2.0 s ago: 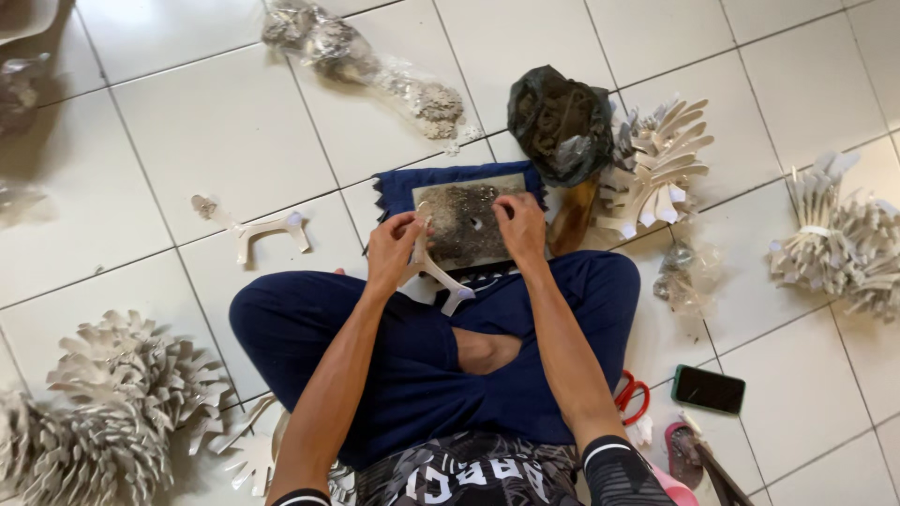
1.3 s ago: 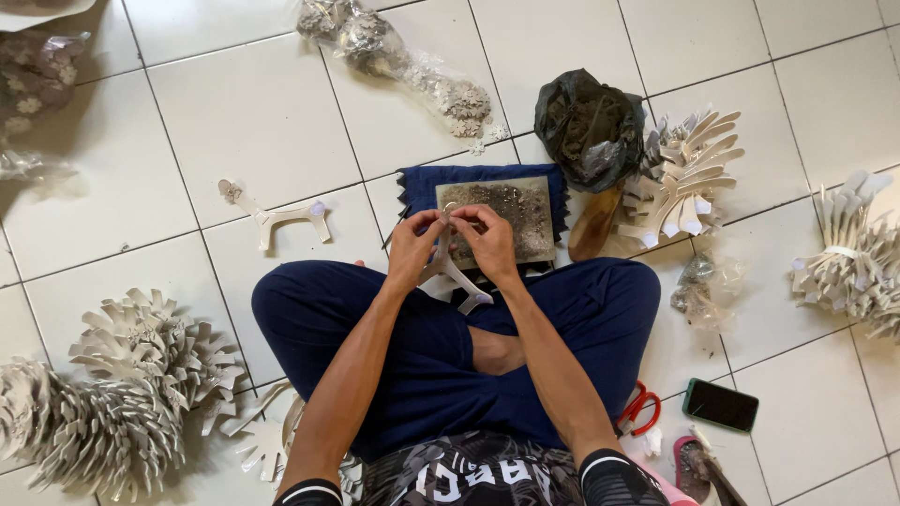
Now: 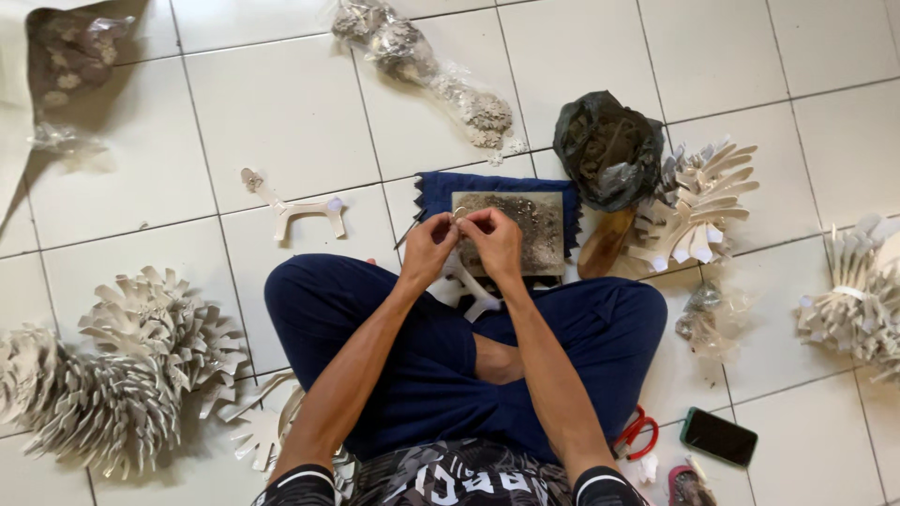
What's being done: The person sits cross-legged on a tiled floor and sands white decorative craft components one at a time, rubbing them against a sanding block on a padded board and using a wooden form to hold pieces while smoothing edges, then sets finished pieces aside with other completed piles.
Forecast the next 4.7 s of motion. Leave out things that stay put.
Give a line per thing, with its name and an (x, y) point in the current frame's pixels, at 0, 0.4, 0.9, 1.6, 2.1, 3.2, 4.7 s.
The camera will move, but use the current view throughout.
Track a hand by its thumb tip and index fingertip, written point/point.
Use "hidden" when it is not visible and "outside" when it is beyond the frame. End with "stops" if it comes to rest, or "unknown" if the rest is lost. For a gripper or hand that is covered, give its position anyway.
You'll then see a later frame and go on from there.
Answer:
white Y-shaped strap with flower ornament: (458, 270) (462, 237) (300, 203) (288, 175) (281, 178) stops
white Y-shaped strap with flower ornament: (287, 211) (287, 211) (287, 211) (264, 187) stops
worn rectangular block: (509, 233) (509, 233) (509, 233) (509, 233) (509, 233) (509, 233) (463, 231)
thin metal punch: (405, 236) (405, 236) (405, 236) (405, 236) hidden (380, 191) (397, 200)
left hand: (457, 226)/(456, 218) (447, 205)/(444, 190) (246, 236)/(241, 227) (308, 196)/(296, 188) (293, 211)/(275, 197) (370, 194)/(363, 179) (410, 214)/(397, 211)
right hand: (460, 221)/(466, 221) (489, 259)/(486, 250) (353, 201)/(356, 194) (354, 206)/(370, 177) (360, 229)/(379, 196) (426, 246)/(433, 240) (496, 221)/(513, 199)

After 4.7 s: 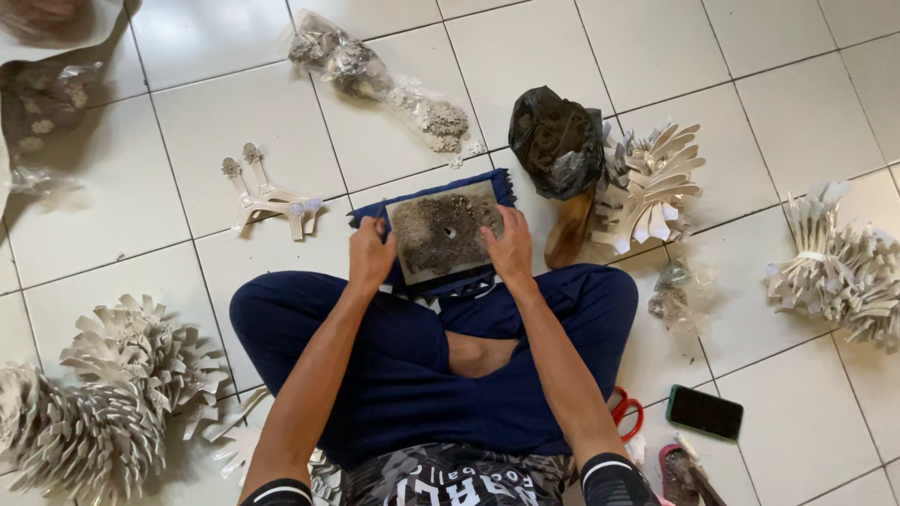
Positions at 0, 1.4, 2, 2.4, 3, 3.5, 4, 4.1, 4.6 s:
worn rectangular block: (449, 232) (458, 251) stops
thin metal punch: (381, 212) (402, 224) (408, 225) (410, 229) (413, 233) (421, 230) (418, 233) stops
left hand: (395, 227)/(382, 225) (413, 240)/(412, 237) (417, 240)/(416, 241) (419, 241)/(417, 244) (424, 244)/(418, 249) (423, 245)/(415, 246) (419, 248)/(412, 253) stops
right hand: (481, 227)/(496, 204) (458, 224)/(456, 221) (488, 201)/(486, 199) (516, 192)/(507, 200) (484, 208)/(508, 205) (492, 194)/(506, 205) (489, 182)/(492, 172) (488, 183)/(492, 172) (468, 169)/(470, 163)

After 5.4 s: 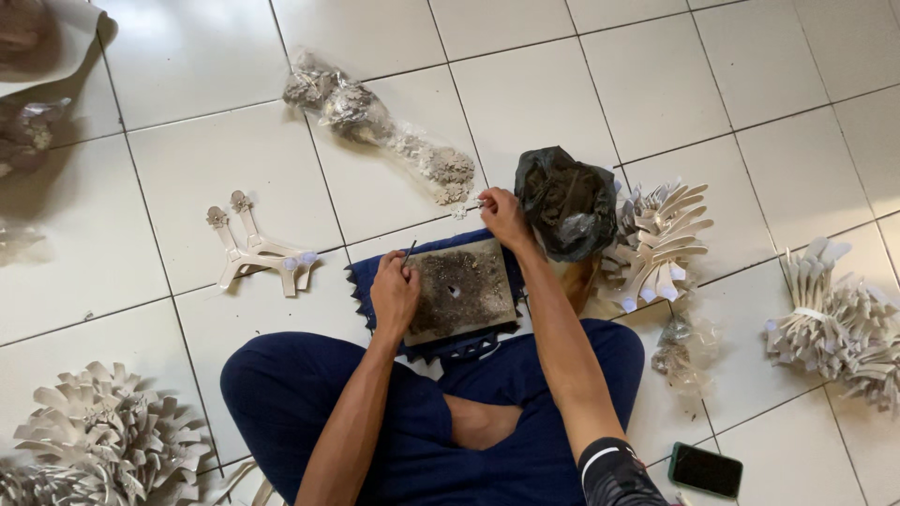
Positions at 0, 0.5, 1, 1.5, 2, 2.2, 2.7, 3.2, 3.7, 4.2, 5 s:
worn rectangular block: (454, 291) (454, 291) (454, 291) (454, 291) (454, 291) (454, 291) (454, 291) (452, 289) (437, 285) (279, 252) (436, 280)
thin metal punch: (409, 252) (408, 250) (407, 248) (405, 251) (406, 250) (406, 250) (400, 241) (366, 248) (355, 244) (241, 193) (364, 249)
left hand: (411, 266)/(404, 274) (409, 265)/(401, 275) (408, 262)/(400, 273) (406, 268)/(399, 266) (411, 265)/(401, 266) (410, 260)/(399, 266) (407, 255)/(396, 258) (385, 261)/(372, 275) (389, 251)/(368, 269) (293, 207)/(269, 234) (393, 263)/(372, 277)
right hand: (478, 202)/(474, 186) (481, 206)/(478, 196) (491, 195)/(479, 180) (491, 221)/(485, 216) (491, 214)/(476, 200) (483, 212)/(474, 204) (505, 242)/(512, 227) (482, 263)/(496, 249) (471, 264)/(480, 250) (312, 236)/(293, 180) (479, 253)/(489, 227)

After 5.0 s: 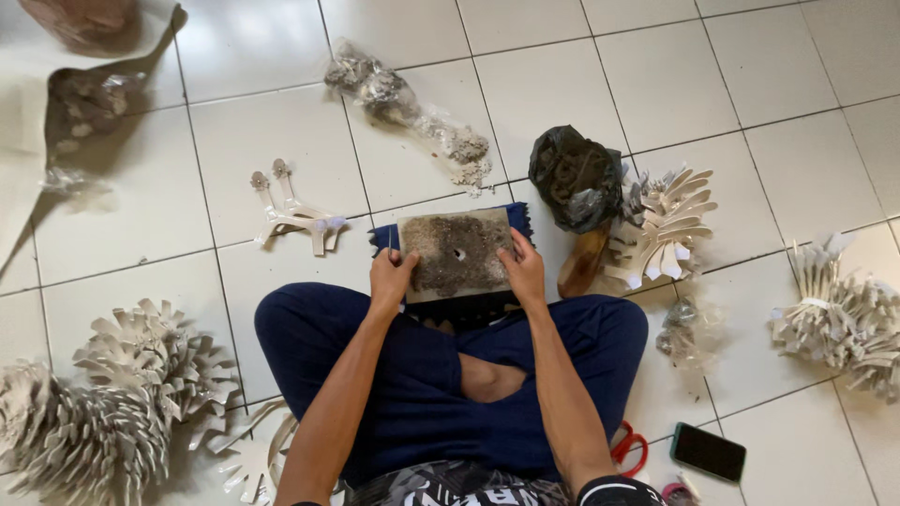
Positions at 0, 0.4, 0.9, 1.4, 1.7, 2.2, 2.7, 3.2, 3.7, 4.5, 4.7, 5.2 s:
thin metal punch: (390, 239) (402, 248) (405, 241) (408, 235) (422, 240) (415, 233) (407, 226) (396, 207) (372, 215) (354, 260) (371, 231) (397, 242)
left hand: (415, 254)/(396, 266) (410, 264)/(399, 265) (404, 255)/(386, 257) (420, 247)/(411, 262) (432, 253)/(423, 264) (423, 249)/(415, 257) (414, 242)/(405, 250) (395, 216)/(404, 229) (379, 222)/(391, 233) (358, 272)/(369, 269) (375, 247)/(383, 245) (400, 254)/(406, 255)
right hand: (497, 247)/(507, 225) (492, 262)/(507, 242) (452, 267)/(464, 245) (395, 162)/(407, 141) (380, 160)/(382, 148) (485, 198)/(488, 191) (483, 211)/(484, 201) (468, 218)/(471, 210) (496, 253)/(497, 249) (483, 249)/(484, 244) (483, 252)/(485, 247) (623, 235)/(647, 236)

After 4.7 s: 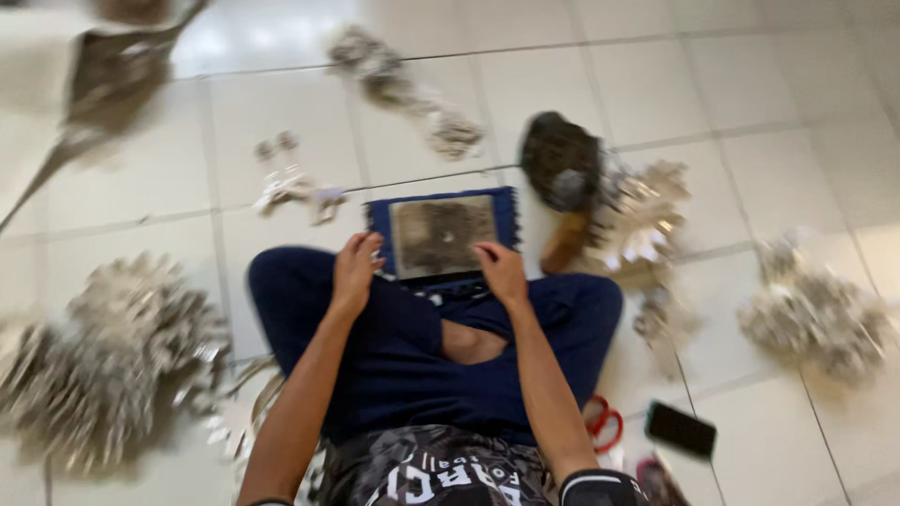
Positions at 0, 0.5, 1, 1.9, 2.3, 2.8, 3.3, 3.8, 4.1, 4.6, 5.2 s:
thin metal punch: (368, 222) (393, 235) (392, 232) (391, 226) (421, 226) (418, 231) (415, 236) (404, 226) (404, 235) (404, 231) (403, 217)
plain white Y-shaped strap: hidden (649, 230) (641, 233) (431, 260) (452, 255) (459, 259) (459, 260) (486, 218) (458, 237) stops
plain white Y-shaped strap: hidden hidden hidden (429, 265) (433, 263) (429, 270) (435, 275) (447, 262) (454, 255) stops
left hand: (371, 237)/(379, 237) (395, 246)/(400, 249) (390, 248)/(396, 254) (397, 239)/(385, 243) (415, 236)/(413, 231) (388, 241)/(374, 238) (418, 254)/(409, 241) (412, 244)/(397, 246) (409, 248)/(394, 252) (410, 245)/(399, 244) (398, 230)/(400, 226)
right hand: (475, 247)/(477, 243) (607, 236)/(629, 238) (605, 241)/(632, 239) (448, 274)/(443, 258) (465, 267)/(459, 251) (418, 282)/(426, 259) (444, 264)/(446, 245) (466, 231)/(463, 211) (442, 252)/(439, 233) (438, 273)/(432, 254) (435, 277)/(423, 252)

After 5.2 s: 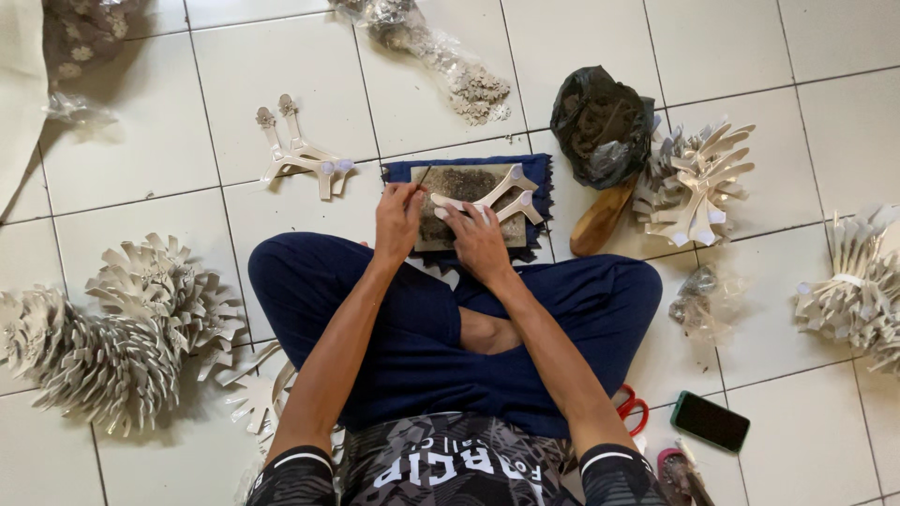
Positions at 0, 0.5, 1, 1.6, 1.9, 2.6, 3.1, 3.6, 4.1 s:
thin metal punch: (423, 177) (416, 181) (428, 171) (428, 184) (432, 184) (432, 184) (431, 185) (429, 187) (440, 194)
wooden shoe form: (600, 218) (600, 218) (600, 218) (606, 215) (599, 216) (510, 206) (485, 203) (511, 211) (501, 206)
left hand: (418, 192)/(420, 187) (425, 192)/(429, 194) (435, 187)/(436, 182) (434, 192)/(436, 191) (435, 191)/(435, 191) (436, 195)/(436, 190) (435, 193)/(438, 191) (432, 193)/(435, 193) (437, 207)/(445, 195)
right hand: (458, 241)/(445, 214) (451, 245)/(446, 210) (449, 240)/(444, 207) (575, 216)/(635, 211) (574, 207)/(628, 210) (495, 234)/(486, 215) (475, 224)/(461, 203) (493, 235)/(491, 211) (478, 235)/(490, 221)

